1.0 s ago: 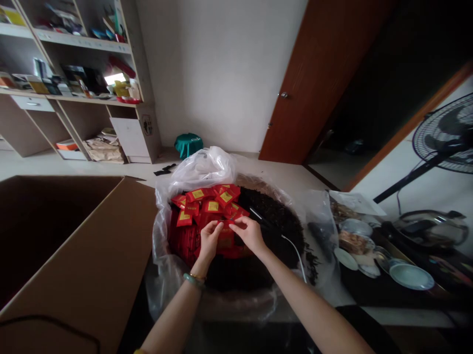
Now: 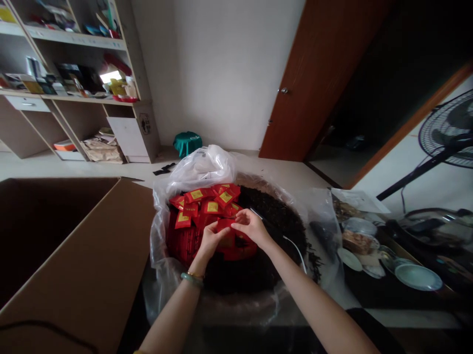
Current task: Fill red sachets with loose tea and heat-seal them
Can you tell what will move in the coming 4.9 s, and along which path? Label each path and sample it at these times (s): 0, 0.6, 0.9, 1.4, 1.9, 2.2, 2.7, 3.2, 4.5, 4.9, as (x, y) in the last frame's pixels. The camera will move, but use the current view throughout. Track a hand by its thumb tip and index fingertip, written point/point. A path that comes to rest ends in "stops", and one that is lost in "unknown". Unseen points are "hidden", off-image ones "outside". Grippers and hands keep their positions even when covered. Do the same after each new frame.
black handheld heat sealer: (266, 222) (266, 222) (266, 222) (266, 222) (266, 222) (258, 219) (257, 215) (232, 223) stops
right hand: (230, 225)/(235, 218) (228, 222)/(234, 224) (228, 223)/(229, 221) (229, 223)/(229, 219) (231, 220)/(229, 217) (255, 224)/(255, 211) (259, 220)/(259, 210) (234, 233)/(225, 219) (235, 232)/(227, 220) (233, 227)/(227, 222)

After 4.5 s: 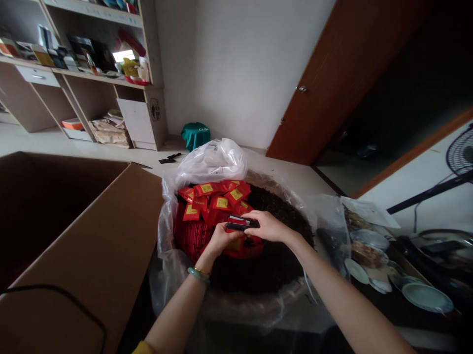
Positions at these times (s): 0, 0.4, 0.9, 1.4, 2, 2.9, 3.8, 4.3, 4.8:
black handheld heat sealer: (245, 224) (244, 223) (244, 224) (265, 204) (271, 223) stops
left hand: (246, 234)/(243, 228) (246, 234)/(242, 230) (247, 236)/(244, 233) (238, 224)/(236, 223) (230, 218)/(233, 225) (232, 221)/(209, 202) (233, 224)/(223, 205) (226, 244)/(225, 228) (230, 231)/(223, 238)
right hand: (246, 231)/(238, 218) (245, 226)/(237, 220) (245, 228)/(237, 221) (264, 209)/(264, 201) (232, 219)/(235, 220) (246, 255)/(241, 243) (241, 212)/(237, 210) (246, 234)/(241, 220) (260, 250)/(259, 230)

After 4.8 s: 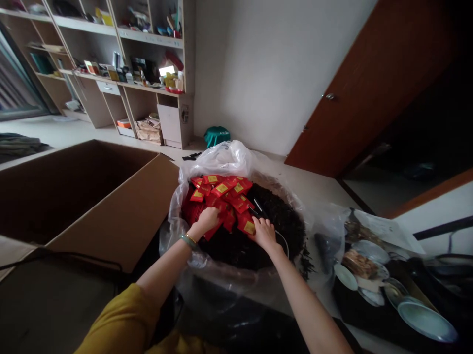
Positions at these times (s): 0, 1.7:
bunch of filled red sachets: (234, 189) (234, 174)
left hand: (224, 212)/(218, 216) (226, 182)/(225, 169)
right hand: (250, 235)/(252, 219) (235, 168)/(237, 169)

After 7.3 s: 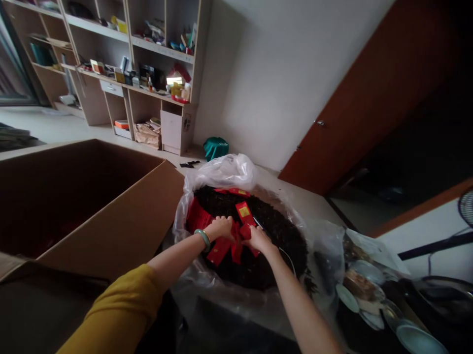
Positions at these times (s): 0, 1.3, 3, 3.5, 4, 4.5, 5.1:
bunch of filled red sachets: (238, 239) (248, 225) hidden hidden hidden hidden hidden
small bunch of red sachets: (222, 191) (222, 191) (223, 201) (223, 201) (227, 201) (226, 199) (78, 187)
small bunch of red sachets: (239, 192) (239, 192) hidden (248, 193) (259, 196) (257, 190) (113, 167)
left hand: (233, 245)/(231, 222) (240, 236)/(240, 227) (229, 188)/(224, 190) (229, 185)/(225, 186) (232, 186)/(229, 187) (230, 182)/(227, 184) (56, 162)/(59, 162)

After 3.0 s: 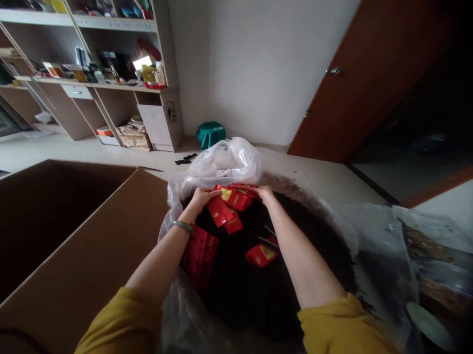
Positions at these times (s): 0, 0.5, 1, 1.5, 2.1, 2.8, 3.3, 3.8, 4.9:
small bunch of red sachets: (222, 206) (223, 205) (228, 205) (223, 209) outside hidden hidden hidden hidden
small bunch of red sachets: hidden (253, 190) (269, 195) (265, 195) (21, 212) hidden hidden hidden hidden
red tea sachet with yellow label: (239, 202) (239, 202) (239, 202) (239, 202) (239, 202) (239, 202) (239, 202) (239, 202) (202, 224)
left hand: (224, 192)/(219, 195) (225, 187)/(220, 189) (229, 189)/(224, 191) (218, 191)/(216, 194) outside (34, 261)/(60, 233) (211, 251)/(191, 222) (221, 265)/(199, 227) (212, 244)/(198, 214)

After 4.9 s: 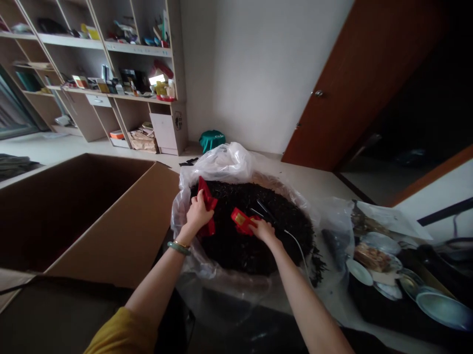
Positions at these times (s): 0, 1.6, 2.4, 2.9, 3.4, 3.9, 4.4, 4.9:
red tea sachet with yellow label: (206, 194) (108, 200) hidden hidden hidden hidden hidden hidden
empty flat red sachet: hidden hidden hidden hidden hidden hidden (213, 235) (226, 222)
left hand: (212, 210)/(202, 191) (89, 203)/(52, 209) (184, 222)/(191, 212) (214, 225)/(210, 212) (204, 218)/(201, 210) (197, 220)/(196, 211) (205, 229)/(202, 215) (222, 211)/(228, 203)

